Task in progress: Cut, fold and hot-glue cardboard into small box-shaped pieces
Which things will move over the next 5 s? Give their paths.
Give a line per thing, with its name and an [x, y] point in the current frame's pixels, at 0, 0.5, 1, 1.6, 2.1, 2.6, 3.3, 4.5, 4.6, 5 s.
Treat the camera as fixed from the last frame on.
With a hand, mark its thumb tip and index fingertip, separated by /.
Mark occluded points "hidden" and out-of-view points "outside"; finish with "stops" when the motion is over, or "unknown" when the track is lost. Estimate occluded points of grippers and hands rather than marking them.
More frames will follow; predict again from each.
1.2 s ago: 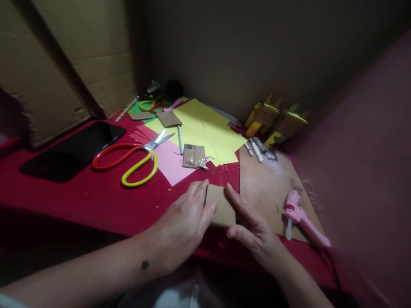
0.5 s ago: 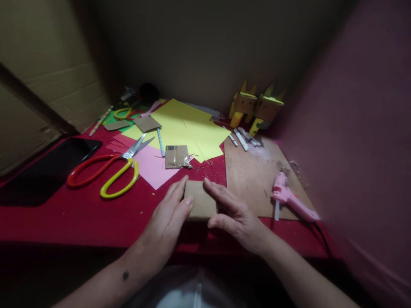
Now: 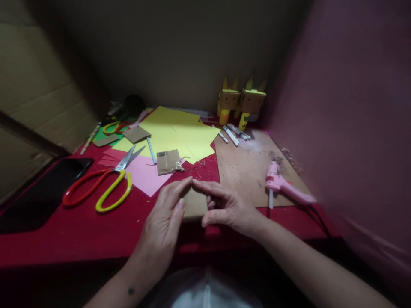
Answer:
left hand: [184, 199]/[192, 181] [183, 202]/[191, 183] [196, 209]/[191, 183] [195, 210]/[192, 182] [196, 209]/[193, 182] [196, 210]/[192, 183] [191, 208]/[192, 182] [187, 212]/[172, 196] [186, 211]/[174, 194] [184, 212]/[179, 190]
right hand: [198, 230]/[193, 183] [199, 230]/[192, 186] [202, 231]/[191, 184] [206, 212]/[190, 183] [207, 204]/[192, 182] [209, 202]/[191, 181] [198, 219]/[192, 181] stops

